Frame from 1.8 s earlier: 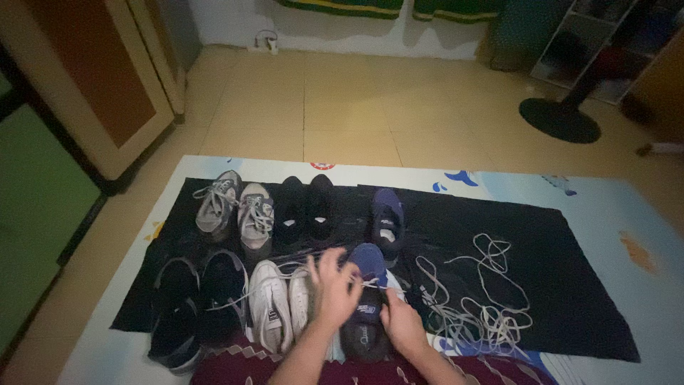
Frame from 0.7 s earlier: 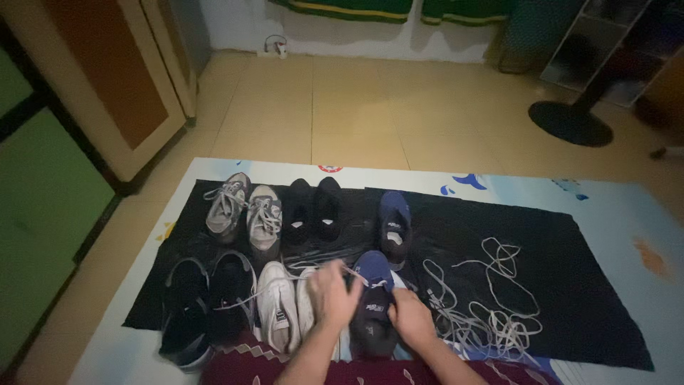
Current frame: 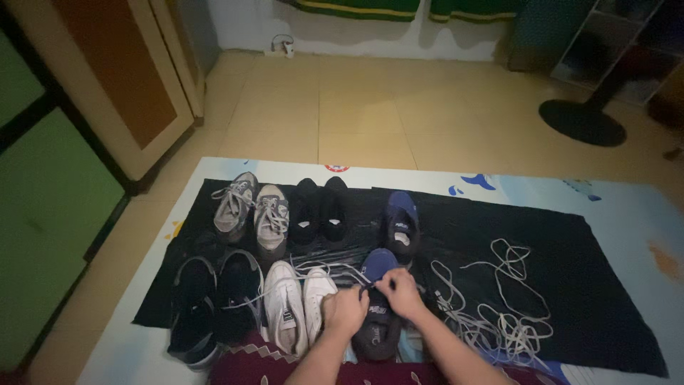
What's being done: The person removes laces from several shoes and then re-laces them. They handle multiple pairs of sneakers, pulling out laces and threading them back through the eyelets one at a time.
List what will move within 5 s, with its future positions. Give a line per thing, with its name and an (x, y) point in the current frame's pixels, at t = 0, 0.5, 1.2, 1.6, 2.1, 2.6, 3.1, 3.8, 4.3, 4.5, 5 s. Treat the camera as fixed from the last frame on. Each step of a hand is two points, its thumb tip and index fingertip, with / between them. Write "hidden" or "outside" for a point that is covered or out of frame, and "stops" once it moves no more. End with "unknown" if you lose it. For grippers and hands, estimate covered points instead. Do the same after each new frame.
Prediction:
blue and black sneaker: (378, 304) (375, 302) (373, 304) (380, 300) (357, 290) (368, 290) (376, 292) (362, 288) (363, 290) (363, 292) (371, 293)
white shoelace: (340, 268) (427, 253) (363, 282) (412, 250) (378, 266) (410, 257) (410, 237) (418, 224) (397, 266) (400, 271) (408, 251)
left hand: (366, 291)/(358, 293) (359, 292)/(354, 293) (361, 292)/(357, 292) (365, 290)/(361, 290) (344, 281)/(340, 285) (357, 282)/(352, 280) (354, 283)/(349, 286) (345, 279)/(343, 280) (346, 280)/(343, 284) (345, 280)/(341, 279) (350, 281)/(347, 282)
right hand: (377, 283)/(385, 283) (483, 221)/(477, 226) (373, 287)/(377, 283) (434, 229)/(429, 234) (402, 291)/(404, 295) (373, 282)/(377, 269) (432, 209)/(430, 216) (459, 201)/(451, 205) (418, 259)/(436, 256) (419, 272)/(421, 265) (429, 234)/(439, 225)

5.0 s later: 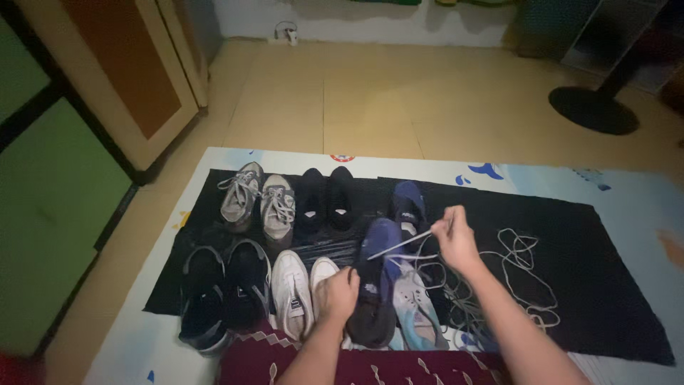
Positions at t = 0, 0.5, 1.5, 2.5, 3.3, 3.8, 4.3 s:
blue and black sneaker: (375, 282) (371, 284) (376, 276) (369, 273) (362, 271) stops
white shoelace: (413, 242) (391, 257) (370, 270) (379, 275) (515, 201) (419, 250) (513, 164)
left hand: (354, 270)/(351, 272) (351, 273)/(347, 278) (362, 265)/(362, 259) (354, 263)/(353, 261) (349, 269)/(344, 258) stops
right hand: (434, 224)/(444, 216) (410, 249)/(407, 253) (377, 260)/(379, 254) (402, 237)/(395, 234) (659, 134)/(635, 151) (379, 267)/(387, 263) (568, 146)/(564, 150)

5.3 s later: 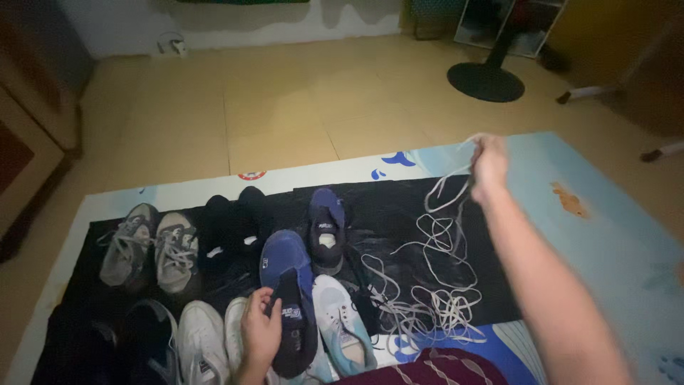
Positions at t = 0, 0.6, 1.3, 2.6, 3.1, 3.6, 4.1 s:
blue and black sneaker: (290, 302) (286, 300) (303, 246) (277, 230) stops
white shoelace: (446, 190) (442, 244) stops
black sneaker: (255, 215) (255, 215) (255, 215) (247, 233) (280, 291) (291, 304) (299, 305)
black shoelace: hidden hidden hidden hidden hidden (288, 294) (308, 302)
left hand: (278, 301)/(270, 292) (277, 300)/(268, 291) (292, 313)/(280, 287) (305, 354)/(301, 343) (274, 303)/(249, 300) (291, 336)/(279, 328) (306, 368)/(292, 354)
right hand: (483, 140)/(478, 144) (372, 263)/(370, 253) (326, 271)/(329, 257) (259, 266)/(251, 250) (306, 361)/(297, 347) outside/(303, 379) (299, 338)/(304, 332)

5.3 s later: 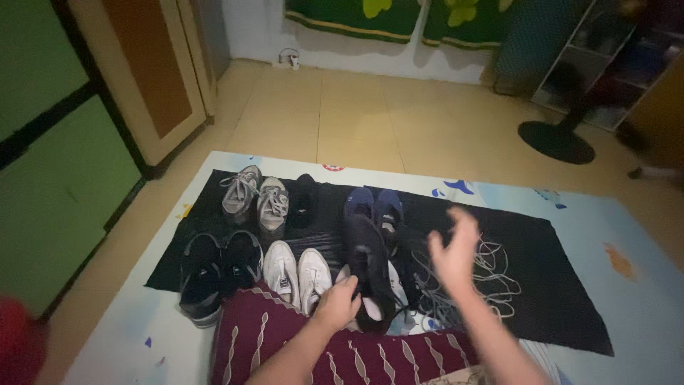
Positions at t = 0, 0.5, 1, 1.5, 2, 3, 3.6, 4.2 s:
black sneaker: (369, 269) (370, 265) (373, 271) (375, 269) (378, 265) (357, 274) (363, 269) (351, 257)
black shoelace: (406, 255) (378, 274) (405, 277) (362, 279) (323, 239) (345, 267) (356, 260) (345, 254)
left hand: (359, 296)/(353, 286) (364, 302)/(359, 290) (365, 302)/(371, 285) (369, 290)/(359, 287) (276, 209)/(268, 206) (341, 268)/(339, 264) (361, 268)/(358, 264) (342, 246)/(348, 253)
right hand: (434, 234)/(450, 212) (383, 296)/(384, 273) (472, 246)/(485, 227) (388, 298)/(392, 262) (394, 280)/(397, 246) (378, 283)/(379, 252) (376, 287)/(369, 260) (369, 272)/(378, 251)

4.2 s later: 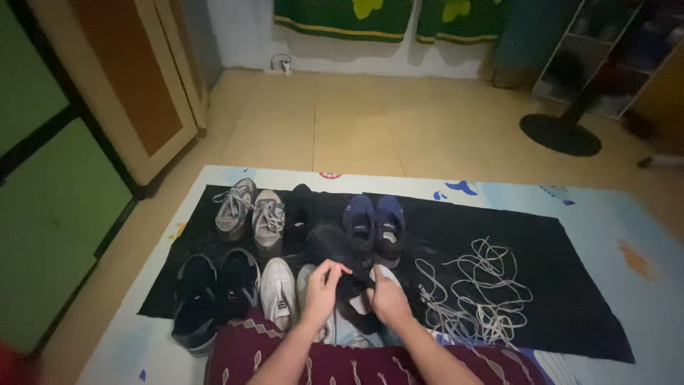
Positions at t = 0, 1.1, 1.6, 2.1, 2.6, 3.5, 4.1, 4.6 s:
black sneaker: (348, 278) (360, 275) (358, 272) (378, 272) (367, 271) (372, 276) (365, 283) (363, 287)
black shoelace: (344, 272) (347, 281) (367, 283) (324, 289) (315, 290) (381, 280) (390, 283) (401, 276)
left hand: (340, 266)/(346, 273) (345, 273)/(340, 282) (368, 293)/(366, 291) (286, 257)/(291, 256) (373, 292)/(361, 284) (359, 296)/(352, 286) (354, 304)/(347, 296) (352, 304)/(345, 297)
right hand: (370, 290)/(378, 267) (388, 286)/(392, 278) (388, 289)/(391, 280) (400, 290)/(406, 284) (389, 300)/(390, 282) (386, 278)/(389, 286) (401, 272)/(398, 280) (423, 261)/(421, 268)

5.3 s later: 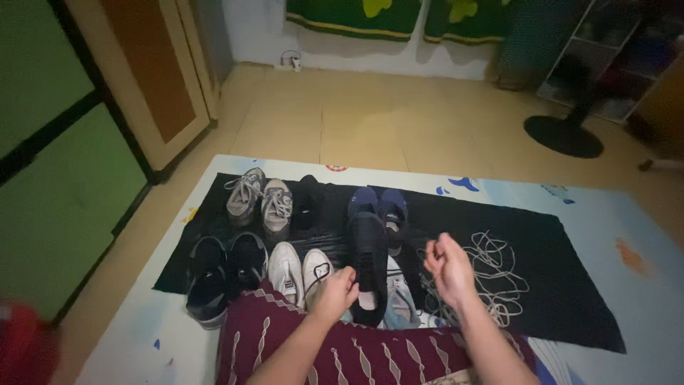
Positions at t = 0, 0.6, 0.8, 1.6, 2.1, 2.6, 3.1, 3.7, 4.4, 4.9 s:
black shoelace: (408, 249) (408, 253) (379, 262) (370, 270) (368, 267) (363, 274) (367, 275) (358, 273) (358, 263) (365, 275)
left hand: (357, 286)/(352, 279) (354, 281)/(349, 275) (357, 282)/(351, 276) (362, 290)/(357, 282) (355, 288)/(366, 268) (355, 285)/(359, 283) (372, 295)/(369, 293) (356, 277)/(352, 273) (350, 261)/(357, 260) (352, 283)/(359, 275)
right hand: (439, 235)/(434, 248) (418, 261)/(419, 255) (388, 275)/(387, 262) (372, 279)/(375, 274) (385, 290)/(394, 274) (385, 292)/(392, 283) (381, 291)/(389, 284) (381, 286)/(389, 280) stops

